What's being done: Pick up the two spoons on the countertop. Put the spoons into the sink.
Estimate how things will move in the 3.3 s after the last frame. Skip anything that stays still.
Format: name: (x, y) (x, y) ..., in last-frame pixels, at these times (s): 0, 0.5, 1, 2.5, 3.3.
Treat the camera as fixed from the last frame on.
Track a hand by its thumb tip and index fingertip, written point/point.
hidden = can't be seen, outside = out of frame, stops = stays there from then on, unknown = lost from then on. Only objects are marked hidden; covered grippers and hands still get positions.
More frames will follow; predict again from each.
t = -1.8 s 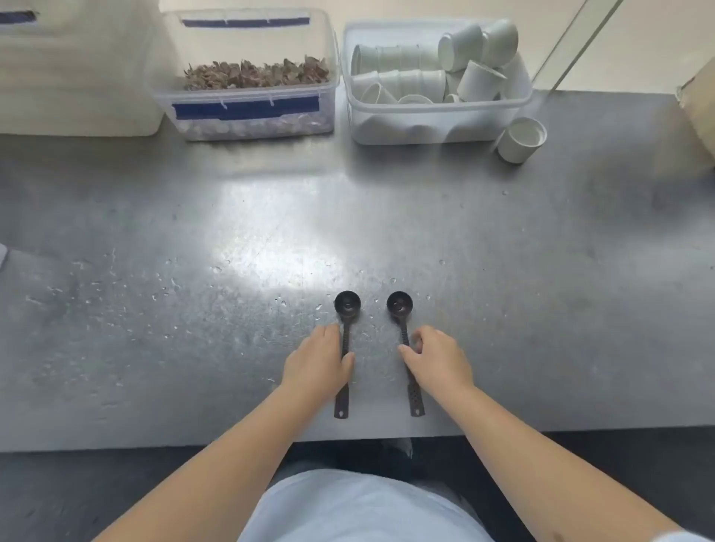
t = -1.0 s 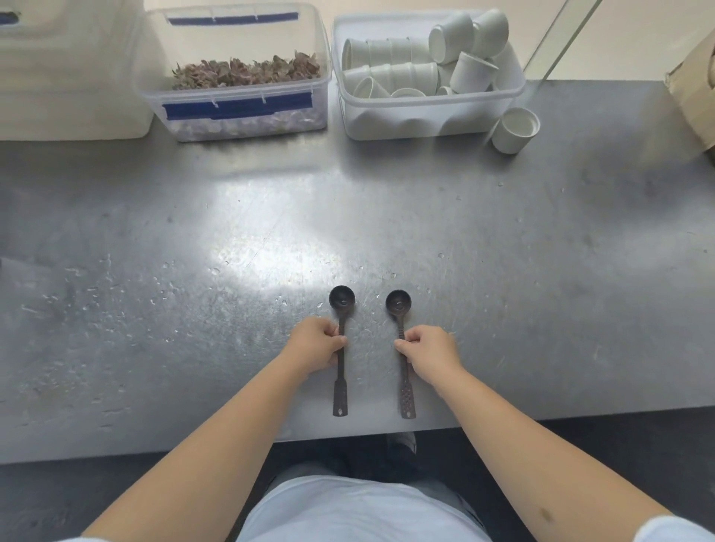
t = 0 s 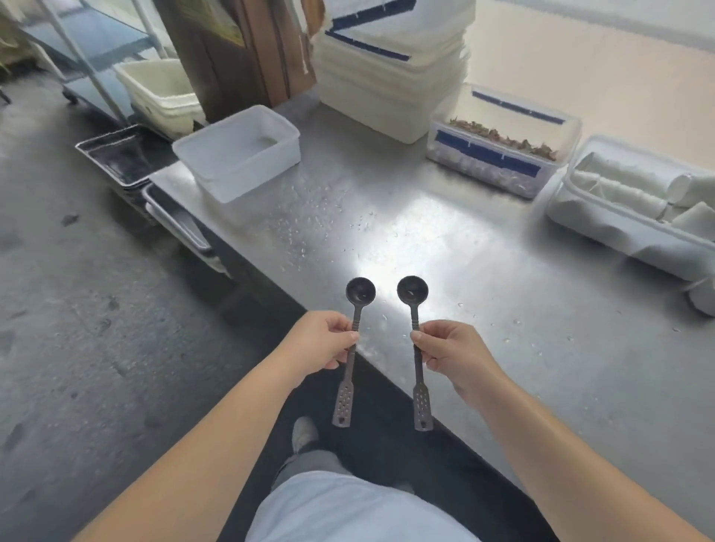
dark brown long-handled measuring spoon: (352, 350) (152, 392) outside outside outside
dark brown long-handled measuring spoon: (418, 352) (222, 352) outside outside outside
left hand: (356, 332)/(357, 338) (165, 371)/(167, 374) outside outside outside
right hand: (408, 334)/(409, 340) (209, 331)/(208, 343) outside outside outside

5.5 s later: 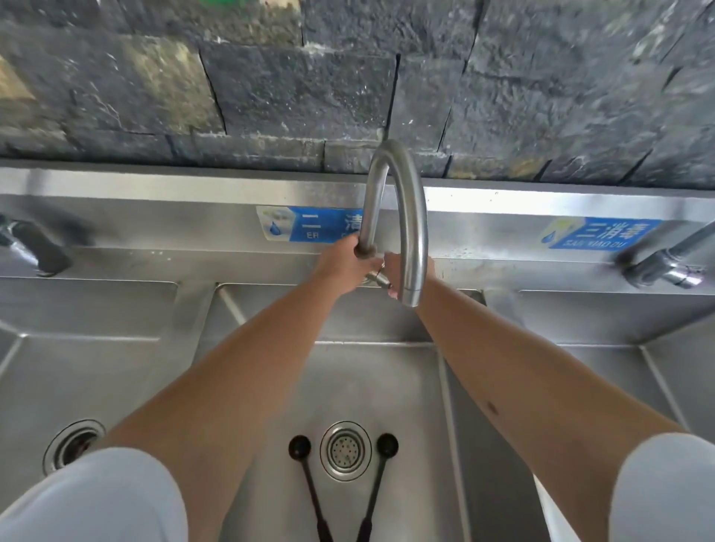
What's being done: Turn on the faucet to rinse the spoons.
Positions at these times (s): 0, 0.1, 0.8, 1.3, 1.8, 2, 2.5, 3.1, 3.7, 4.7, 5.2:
dark brown long-handled measuring spoon: (375, 489) (375, 489) (375, 489) (375, 489) (375, 489) (369, 495) outside outside (476, 539) (345, 434) (459, 448)
left hand: (377, 258)/(373, 250) (374, 255)/(371, 251) (377, 255)/(373, 246) (366, 414)/(358, 401) (365, 499)/(369, 486) (368, 503)/(382, 502) (376, 486)/(372, 459) (402, 465)/(405, 431) (378, 414)/(388, 404) (271, 400)/(262, 366) (354, 396)/(346, 363)

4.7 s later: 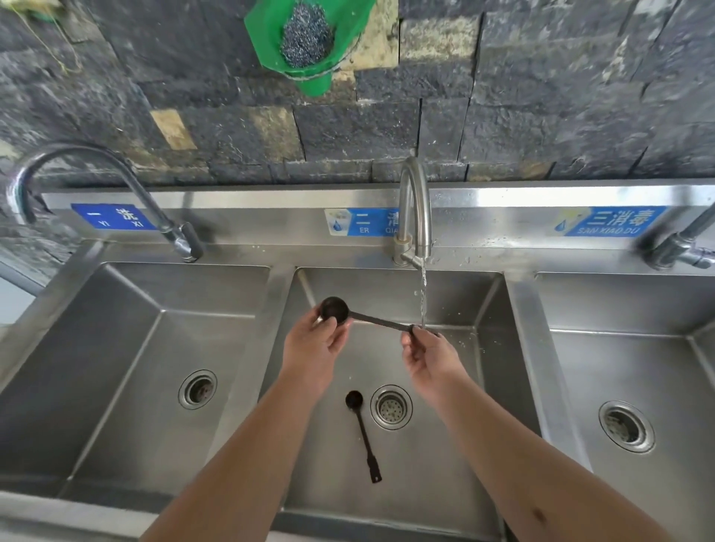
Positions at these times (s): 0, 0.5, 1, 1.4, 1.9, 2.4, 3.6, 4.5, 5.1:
dark brown long-handled measuring spoon: (378, 321) (438, 327) (487, 343) (474, 340) (395, 311) (381, 311) (467, 365) (656, 409) (613, 487)
left hand: (336, 323)/(330, 306) (389, 326)/(384, 307) (421, 314)/(425, 316) (416, 316)/(416, 305) (344, 302)/(343, 287) (325, 304)/(324, 291) (439, 347)/(447, 351) (647, 414)/(653, 407) (613, 492)/(615, 492)
right hand: (410, 331)/(413, 331) (483, 343)/(480, 338) (522, 362)/(521, 351) (513, 366)/(518, 356) (438, 328)/(443, 320) (431, 318)/(430, 309) (504, 411)/(485, 390) (645, 436)/(644, 434) (616, 497)/(619, 495)

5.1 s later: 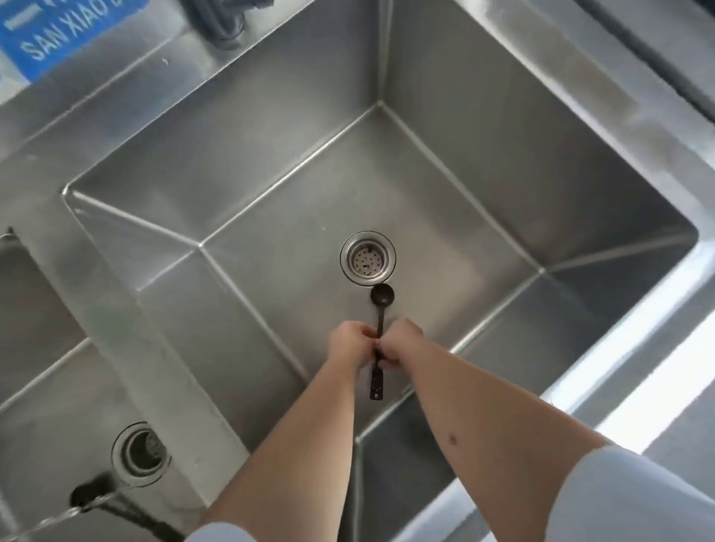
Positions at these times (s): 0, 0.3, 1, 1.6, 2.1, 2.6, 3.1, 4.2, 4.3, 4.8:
dark brown long-handled measuring spoon: (132, 512) (132, 512) (132, 512) (137, 511) (135, 525) (116, 532) outside outside outside outside
left hand: (377, 350)/(382, 342) (380, 343)/(365, 336) outside (98, 538)/(109, 520) outside/(72, 528) outside outside outside outside outside
right hand: (381, 352)/(382, 350) (386, 343)/(388, 347) outside outside outside outside outside outside outside outside

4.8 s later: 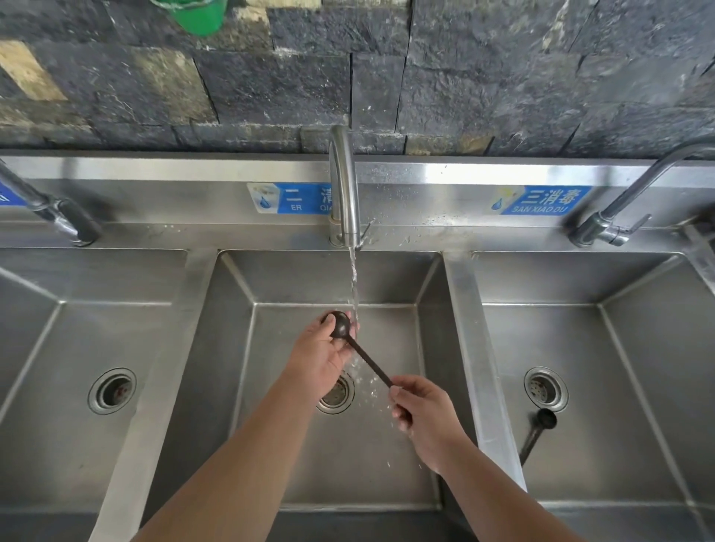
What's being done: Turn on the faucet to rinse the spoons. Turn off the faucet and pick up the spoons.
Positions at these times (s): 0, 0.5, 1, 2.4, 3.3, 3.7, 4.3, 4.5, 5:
dark brown long-handled measuring spoon: (374, 367) (295, 324) (367, 334) (466, 378) (530, 422) (517, 430) (532, 427) stops
left hand: (337, 321)/(346, 315) (242, 307)/(245, 295) (313, 320)/(314, 308) (465, 364)/(470, 361) (523, 426)/(534, 425) (510, 434)/(517, 433) (537, 365)/(525, 330) (457, 342)/(442, 303) (338, 281)/(334, 251)
right hand: (390, 395)/(388, 388) (341, 346)/(338, 333) (422, 355)/(413, 343) (478, 428)/(473, 414) (529, 432)/(527, 430) (513, 444)/(524, 444) (534, 376)/(541, 355) (469, 352)/(478, 308) (341, 287)/(349, 272)

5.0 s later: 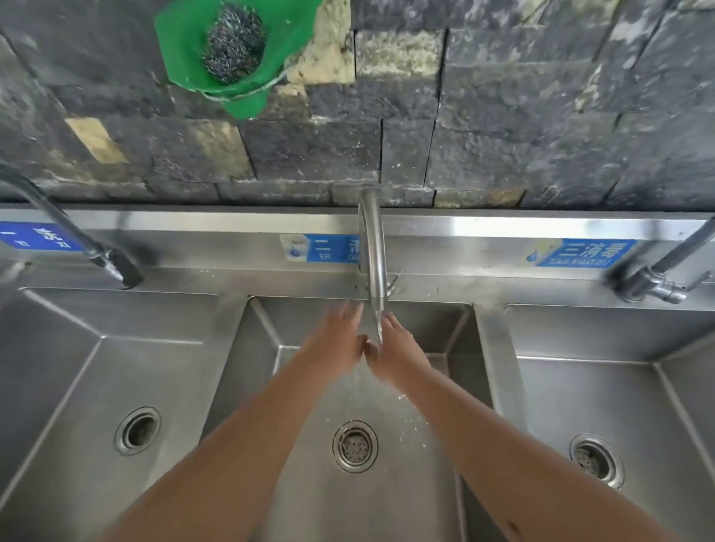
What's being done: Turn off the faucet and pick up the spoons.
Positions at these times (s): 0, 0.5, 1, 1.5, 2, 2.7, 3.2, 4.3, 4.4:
dark brown long-handled measuring spoon: (582, 512) (582, 512) (582, 512) (582, 512) (582, 512) (582, 512) (582, 512) (602, 474) (615, 470)
dark brown long-handled measuring spoon: (591, 533) (591, 533) (591, 533) (591, 533) (591, 533) (591, 533) (591, 533) (656, 504) (699, 516)
left hand: (363, 335)/(360, 304) (352, 306)/(370, 266) (346, 313)/(375, 263) (362, 352)/(367, 301) (367, 436)/(377, 379) (587, 530)/(561, 462) (615, 529)/(603, 512) (607, 465)/(613, 472) (617, 462)/(629, 470)
right hand: (365, 342)/(374, 325) (359, 311)/(377, 275) (371, 318)/(377, 274) (362, 351)/(364, 318) (371, 456)/(388, 397) (570, 524)/(574, 485) outside (657, 503)/(651, 502) (684, 504)/(685, 504)

